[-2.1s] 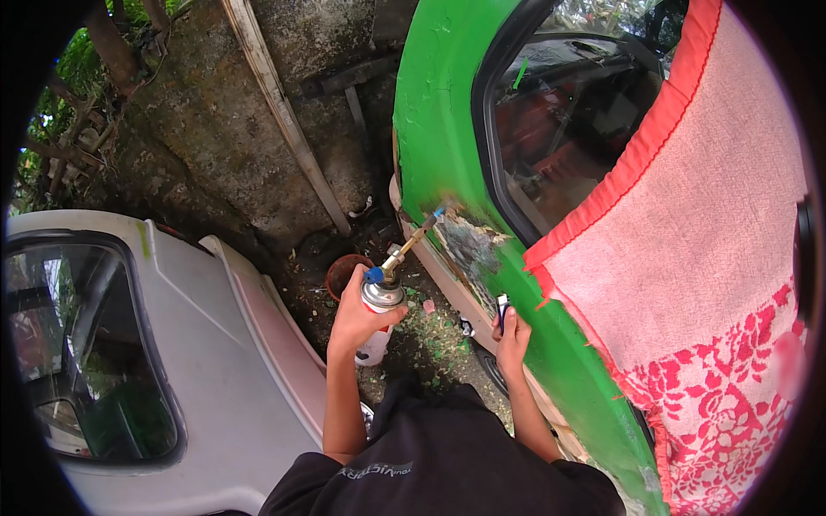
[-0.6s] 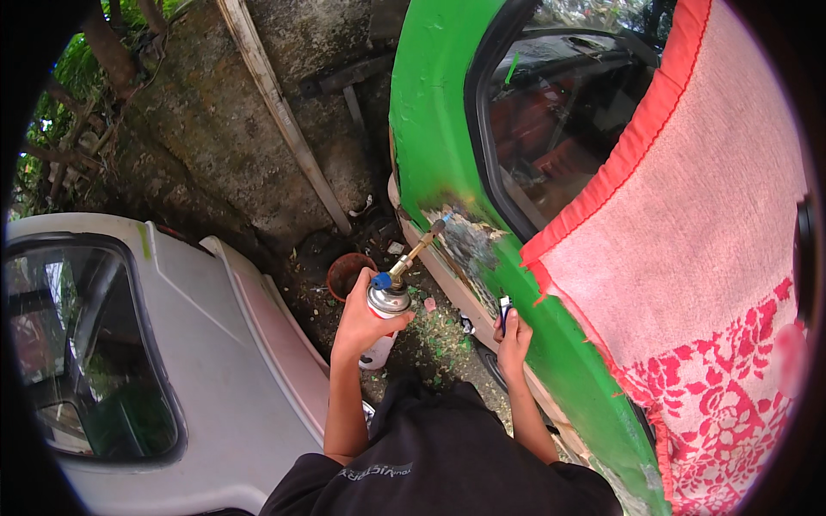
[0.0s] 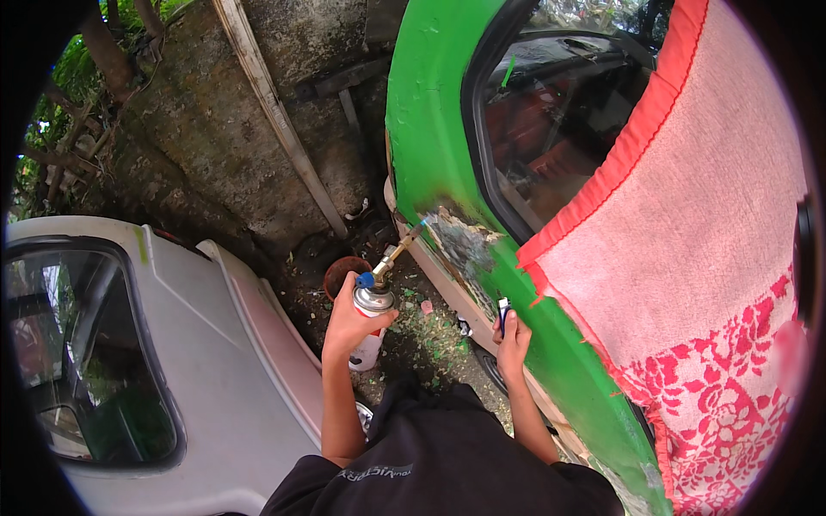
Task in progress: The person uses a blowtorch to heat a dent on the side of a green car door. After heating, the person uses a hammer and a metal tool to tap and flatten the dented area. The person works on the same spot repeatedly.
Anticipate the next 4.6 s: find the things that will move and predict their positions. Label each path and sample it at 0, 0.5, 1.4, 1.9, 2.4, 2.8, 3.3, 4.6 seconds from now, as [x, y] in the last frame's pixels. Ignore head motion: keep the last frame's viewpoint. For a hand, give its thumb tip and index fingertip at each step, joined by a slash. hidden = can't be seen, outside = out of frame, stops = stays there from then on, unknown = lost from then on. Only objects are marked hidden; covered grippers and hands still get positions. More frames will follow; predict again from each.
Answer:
butane blowtorch canister: [373, 299] [372, 288] stops
blue lighter: [503, 313] [495, 307] [490, 308] [488, 306] [488, 305] [484, 304] [479, 302] [480, 293]
left hand: [397, 314]/[371, 291] [393, 302]/[375, 274] [389, 307]/[378, 280] [384, 301]/[371, 274] [383, 298]/[371, 274] [381, 295]/[371, 269] [380, 292]/[368, 266] [384, 297]/[376, 273]
right hand: [513, 311]/[497, 329] [506, 305]/[489, 324] [502, 304]/[484, 323] [500, 302]/[482, 322] [500, 301]/[482, 321] [496, 299]/[479, 318] [490, 297]/[474, 318] [490, 290]/[473, 309]

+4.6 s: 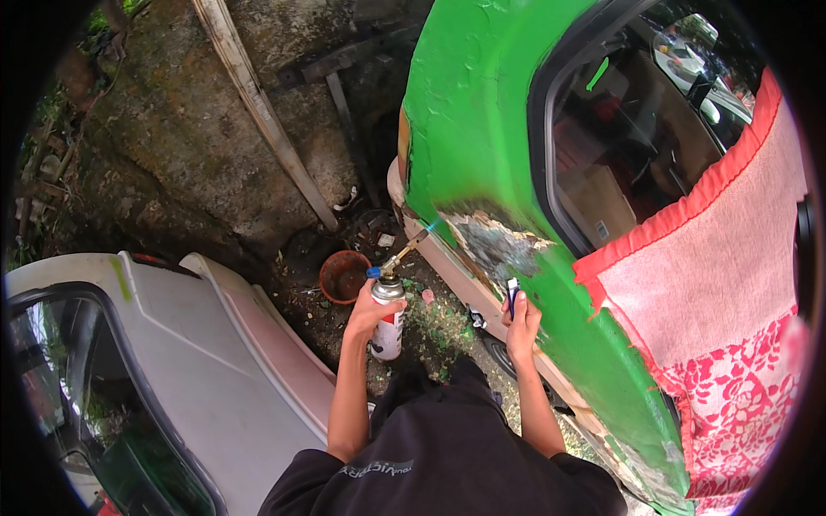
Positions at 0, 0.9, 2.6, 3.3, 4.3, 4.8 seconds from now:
butane blowtorch canister: [388, 293] [390, 302] [390, 302] [394, 306] [402, 309] [404, 308]
blue lighter: [512, 295] [516, 315] hidden [516, 318] stops
left hand: [406, 305]/[392, 278] [405, 315]/[393, 291] [406, 316]/[393, 289] [408, 319]/[396, 293] [418, 324]/[405, 296] [419, 324]/[406, 298]
right hand: [524, 292]/[505, 312] [528, 312]/[508, 329] unknown

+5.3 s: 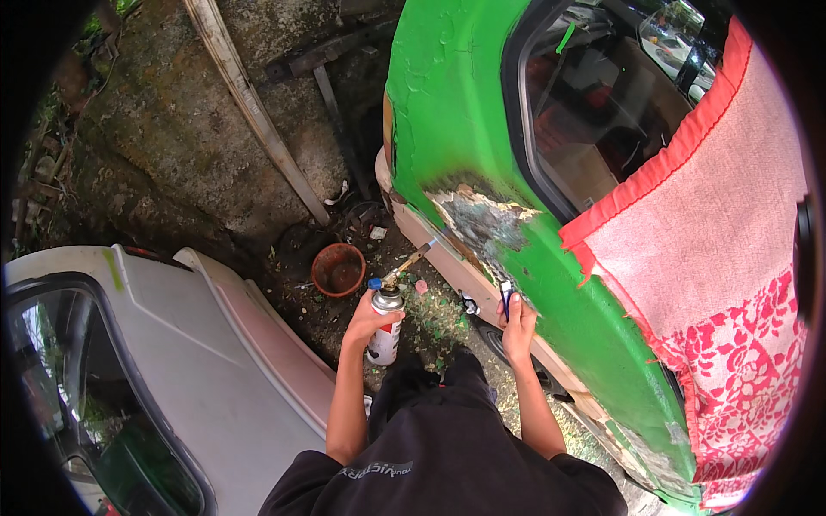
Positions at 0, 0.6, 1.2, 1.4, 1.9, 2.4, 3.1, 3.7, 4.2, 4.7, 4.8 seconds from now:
butane blowtorch canister: [387, 301] [385, 300] [381, 299] [385, 301] [385, 302] [384, 294] [375, 285] [373, 279] [381, 282] stops
left hand: [404, 316]/[391, 288] [402, 315]/[389, 290] [398, 314]/[384, 288] [401, 317]/[388, 293] [402, 318]/[389, 292] [402, 308]/[387, 281] [395, 298]/[379, 272] [392, 292]/[377, 266] [398, 297]/[384, 272] stops

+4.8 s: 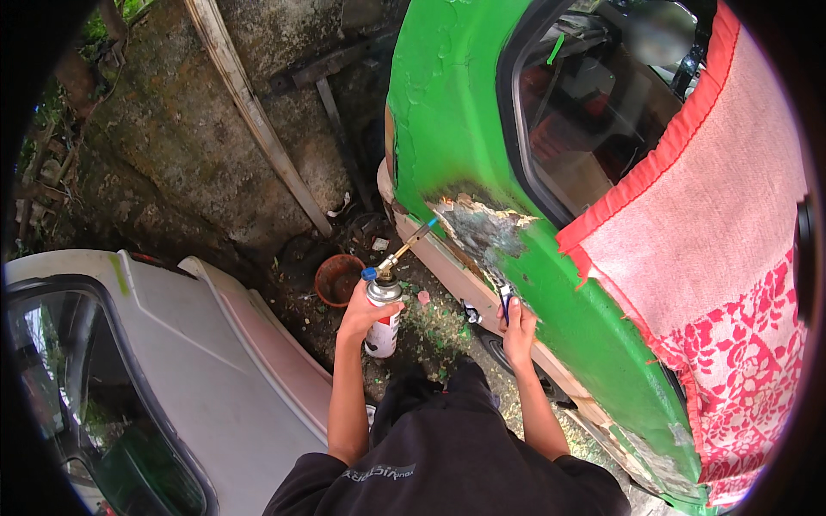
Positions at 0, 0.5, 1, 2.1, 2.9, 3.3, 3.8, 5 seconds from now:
butane blowtorch canister: [383, 293] [379, 294] [381, 292] [367, 300] [378, 367] [405, 395] [448, 455] outside
blue lighter: [506, 302] [505, 301] [506, 301] [444, 295] [407, 339] [433, 367] [472, 430] [567, 488]
left hand: [402, 307]/[387, 281] [398, 310]/[384, 283] [399, 310]/[385, 281] [381, 315]/[355, 289] [388, 370]/[367, 365] [412, 393]/[394, 393] [449, 448]/[435, 451] outside
right hand: [517, 297]/[498, 317] [516, 297]/[498, 317] [517, 298]/[499, 317] [438, 298]/[436, 306] [396, 343]/[408, 345] [424, 359]/[430, 375] [465, 434]/[472, 431] [568, 491]/[565, 488]

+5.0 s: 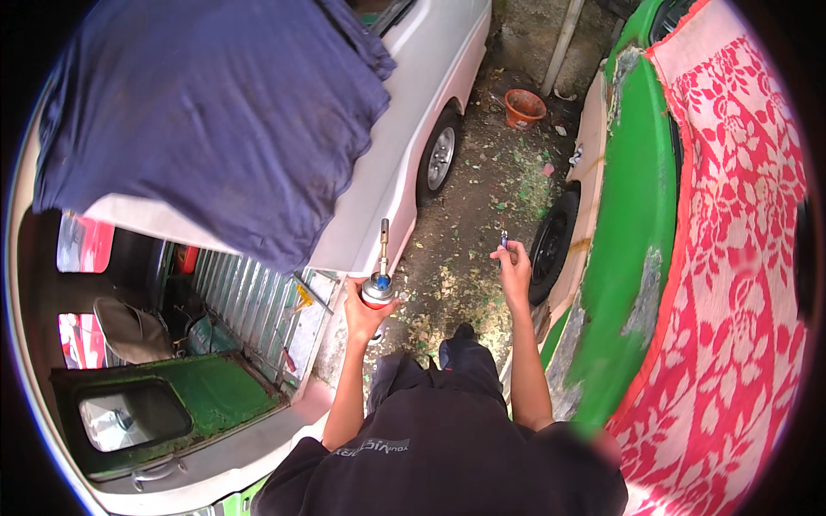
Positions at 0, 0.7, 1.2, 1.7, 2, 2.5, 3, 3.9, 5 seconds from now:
butane blowtorch canister: [378, 289] [276, 367] [279, 348] [292, 339] [295, 339] [279, 338] stops
blue lighter: [505, 241] [355, 342] [315, 323] [315, 317] [311, 316] [311, 317] [311, 317] hidden hidden
metal body hammer: [311, 292] [311, 292] [311, 292] [311, 292] [311, 292] [311, 288] [314, 282] [333, 348] [513, 306]
wooden-handled metal scraper: hidden [297, 307] [297, 307] [297, 307] [297, 307] [297, 307] [302, 306] [291, 334] [451, 305]
left hand: [399, 301]/[369, 283] [290, 373]/[272, 363] [284, 348]/[281, 347] [291, 336]/[290, 338] [291, 335]/[297, 338] [288, 331]/[282, 330] [314, 308]/[310, 297] [275, 338]/[271, 329] [441, 306]/[438, 310]
right hand: [501, 246]/[501, 247] [350, 347]/[358, 340] [315, 329]/[317, 321] [317, 321]/[315, 313] [317, 318]/[317, 311] [330, 298]/[329, 288] [330, 294]/[333, 286] [339, 353]/[343, 360] [487, 300]/[489, 315]

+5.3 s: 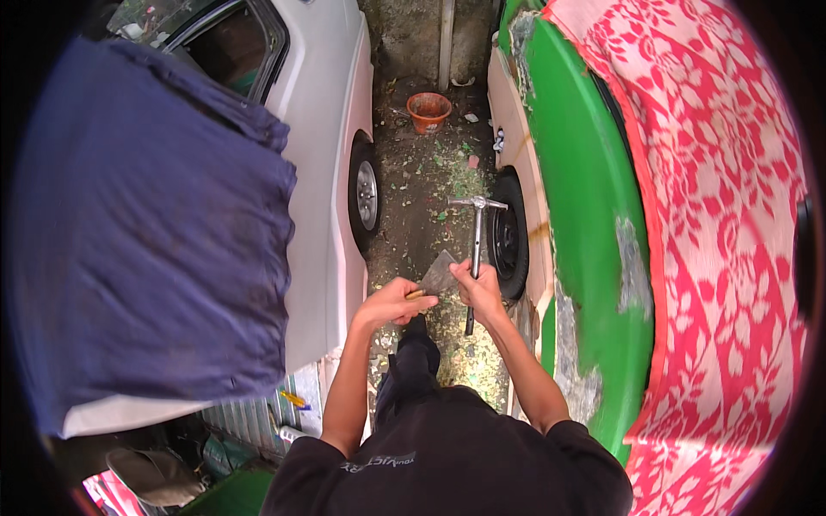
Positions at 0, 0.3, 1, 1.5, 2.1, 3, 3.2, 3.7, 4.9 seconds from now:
metal body hammer: [476, 254] [472, 171] [498, 90] [506, 62] [525, 53] [537, 57] [538, 59] [520, 54] [519, 53]
wooden-handled metal scraper: [430, 283] [426, 204] [437, 89] [454, 32] [490, 23] [515, 39] stops
left hand: [437, 297]/[418, 307] [435, 221]/[415, 230] [437, 100]/[429, 96] [455, 39]/[449, 35] [494, 29]/[503, 19] [507, 43]/[521, 35] stops
right hand: [454, 264]/[462, 276] [451, 187]/[460, 199] [498, 107]/[492, 111] [506, 78]/[501, 82] [519, 69]/[519, 69] [531, 72]/[530, 73] [532, 73]/[533, 73] [517, 70]/[523, 66] [517, 69]/[525, 64]

